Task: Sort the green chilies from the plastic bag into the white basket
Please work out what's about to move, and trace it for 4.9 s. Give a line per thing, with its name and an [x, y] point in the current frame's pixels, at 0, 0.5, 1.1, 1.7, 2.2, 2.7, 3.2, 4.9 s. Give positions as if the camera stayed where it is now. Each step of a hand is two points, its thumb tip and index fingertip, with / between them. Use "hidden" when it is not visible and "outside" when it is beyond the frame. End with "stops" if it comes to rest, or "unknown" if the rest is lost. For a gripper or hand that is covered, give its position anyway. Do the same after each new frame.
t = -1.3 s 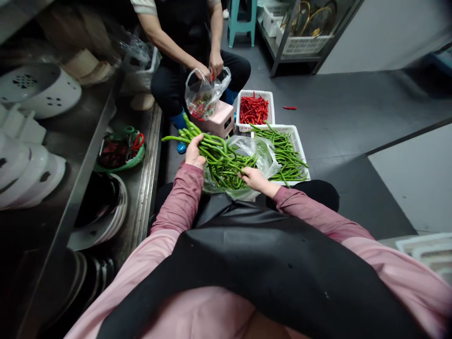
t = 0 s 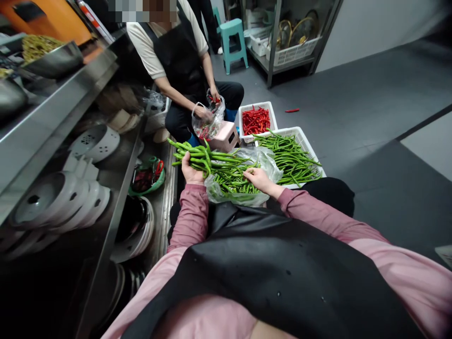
bunch of green chilies: [199, 155] [203, 158] [225, 167] [234, 169] [233, 165] [238, 162] [245, 160] [303, 119]
left hand: [189, 150]/[193, 149] [197, 151]/[199, 152] [224, 156]/[226, 157] [233, 169]/[233, 164] [235, 168]/[235, 163] [241, 159]/[240, 159] [234, 151]/[239, 151] [249, 138]/[250, 137]
right hand: [241, 172]/[244, 178] [244, 181]/[249, 182] [229, 176]/[222, 166] [239, 174]/[236, 166] [238, 177]/[234, 165] [238, 181]/[234, 169] [242, 164]/[240, 163] [303, 112]/[295, 114]

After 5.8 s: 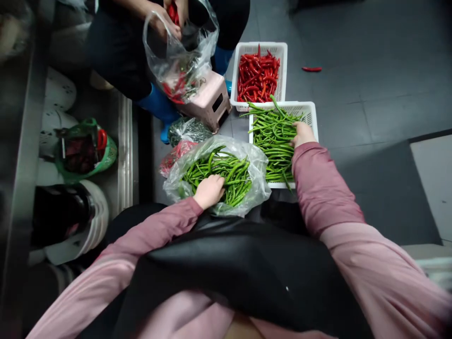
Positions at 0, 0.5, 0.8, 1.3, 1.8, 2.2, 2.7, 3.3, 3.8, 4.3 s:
bunch of green chilies: hidden hidden hidden hidden hidden [233, 175] [226, 183] [227, 180] [226, 182] [221, 185]
left hand: [223, 189]/[223, 182] [215, 186]/[218, 179] [225, 184]/[223, 177] [216, 193]/[221, 190] [240, 183]/[235, 178] [230, 183]/[228, 180] [231, 193]/[233, 188] [233, 195]/[233, 188] [230, 197]/[232, 194] [227, 199]/[231, 191]
right hand: [290, 118]/[285, 117] [242, 202]/[242, 203] [239, 196]/[240, 194] [241, 195]/[242, 194] [246, 199]/[248, 199] [252, 200]/[250, 196] [234, 187]/[233, 184] [245, 180]/[241, 160] [242, 191]/[240, 185] [234, 205]/[227, 195]

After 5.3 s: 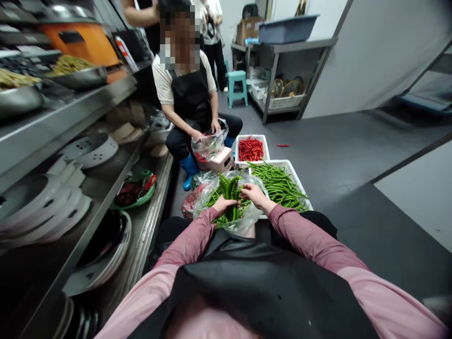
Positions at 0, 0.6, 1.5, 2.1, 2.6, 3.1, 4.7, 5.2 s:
bunch of green chilies: [230, 193] [229, 198] [232, 196] [234, 199] [235, 198] [239, 199] [253, 218] [250, 215]
left hand: [239, 203]/[239, 199] [236, 207]/[237, 204] [243, 206]/[240, 197] [244, 205]/[241, 199] [244, 207]/[238, 199] [243, 209]/[240, 201] [249, 226]/[252, 211] [247, 223]/[250, 210]

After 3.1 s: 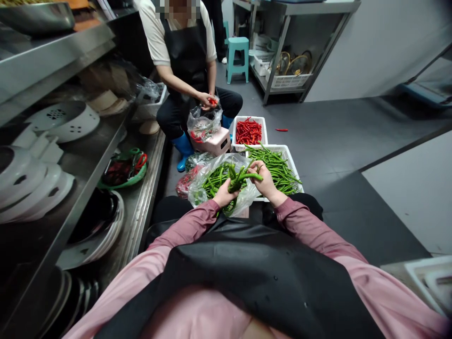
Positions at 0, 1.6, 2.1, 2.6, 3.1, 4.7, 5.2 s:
bunch of green chilies: [237, 182] [250, 201] [247, 198] [245, 188] [219, 173] [208, 169] [200, 164]
left hand: [240, 192]/[237, 185] [245, 208]/[249, 194] [244, 206]/[247, 194] [243, 196]/[245, 187] [226, 171]/[225, 172] [210, 161]/[210, 162] [199, 157]/[201, 158]
right hand: [247, 169]/[248, 167] [264, 176]/[262, 177] [249, 174]/[255, 177] [263, 181]/[261, 180] [230, 186]/[233, 189] unknown

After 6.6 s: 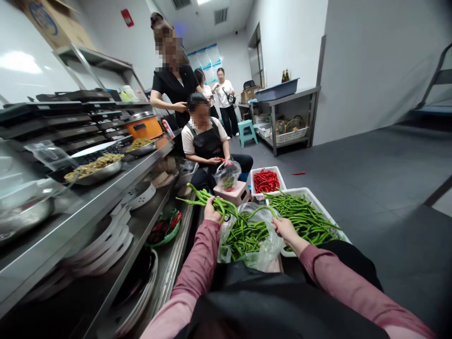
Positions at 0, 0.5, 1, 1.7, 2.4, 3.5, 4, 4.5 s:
bunch of green chilies: [227, 207] [231, 207] [228, 209] [225, 211] [234, 208] [242, 214] [245, 213] [249, 211]
right hand: [271, 218]/[270, 224] [253, 222]/[253, 225] [257, 236]/[263, 239] [253, 233]/[256, 235] [236, 217]/[238, 218] [248, 210]/[251, 209] [256, 225]/[259, 227] [249, 221]/[246, 218]

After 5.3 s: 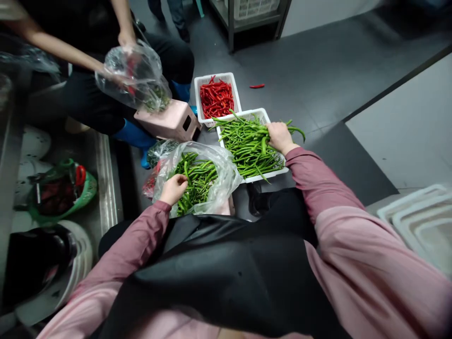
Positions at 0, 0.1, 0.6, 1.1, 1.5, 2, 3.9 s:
bunch of green chilies: [272, 135] [258, 143] hidden hidden hidden hidden hidden
curved green chili: [297, 132] [285, 139] [289, 139] [289, 139] [289, 139] [289, 139] [294, 143]
left hand: [186, 183]/[187, 181] [184, 189]/[184, 188] [189, 196]/[188, 193] [191, 196]/[190, 198] stops
right hand: [266, 140]/[263, 129] [258, 146]/[254, 135] [250, 162]/[242, 153] [282, 174]/[284, 174] [265, 182]/[263, 184] [270, 173]/[271, 178] [289, 150]/[293, 152]

